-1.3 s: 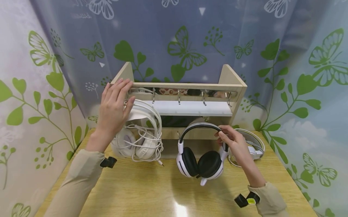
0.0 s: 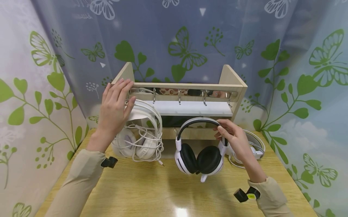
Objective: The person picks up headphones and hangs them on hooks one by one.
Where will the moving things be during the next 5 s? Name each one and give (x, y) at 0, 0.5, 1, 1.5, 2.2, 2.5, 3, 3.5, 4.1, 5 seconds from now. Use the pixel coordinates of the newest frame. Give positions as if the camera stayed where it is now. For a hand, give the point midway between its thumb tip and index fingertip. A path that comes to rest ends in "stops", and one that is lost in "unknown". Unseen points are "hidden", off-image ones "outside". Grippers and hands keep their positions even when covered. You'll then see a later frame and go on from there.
white headphones with black ear pads and headband: (201, 153) (198, 152) (194, 150) (191, 146) (188, 142) (188, 142) (186, 141) (185, 139) (184, 135) (183, 133)
right hand: (214, 124) (212, 123) (209, 120) (206, 116) (205, 111) (205, 110) (204, 111) (204, 110) (201, 109) (200, 109)

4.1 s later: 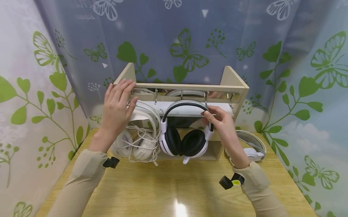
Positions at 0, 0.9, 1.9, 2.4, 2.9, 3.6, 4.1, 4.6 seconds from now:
right hand: (203, 110) (202, 109) (217, 114) (231, 118) (251, 121) (259, 130) (262, 133) (265, 140)

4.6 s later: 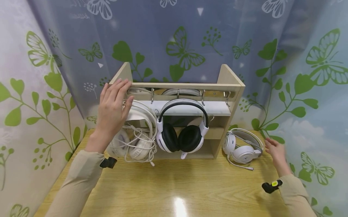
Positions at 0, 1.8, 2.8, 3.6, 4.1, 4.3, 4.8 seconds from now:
white headphones wrapped in grey cable: (243, 146) (244, 156) (243, 166) stops
right hand: (262, 138) (259, 151) (258, 158) (251, 152) (253, 149) (255, 148) (251, 149)

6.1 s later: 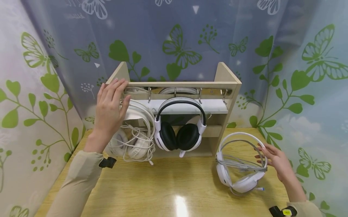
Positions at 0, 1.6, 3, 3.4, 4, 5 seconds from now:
white headphones wrapped in grey cable: (241, 164) (243, 160) (242, 145) (245, 140) (246, 135) (237, 131)
right hand: (254, 143) (259, 136) (259, 121) (264, 115) (266, 110) (253, 110)

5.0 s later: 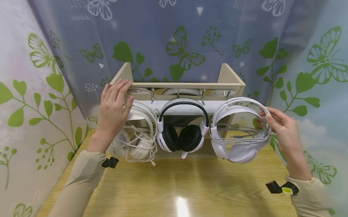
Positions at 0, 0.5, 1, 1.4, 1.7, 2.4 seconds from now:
white headphones wrapped in grey cable: (240, 133) (236, 132) (234, 130) stops
right hand: (257, 112) (255, 112) (253, 113) (252, 114) (252, 116) (253, 119)

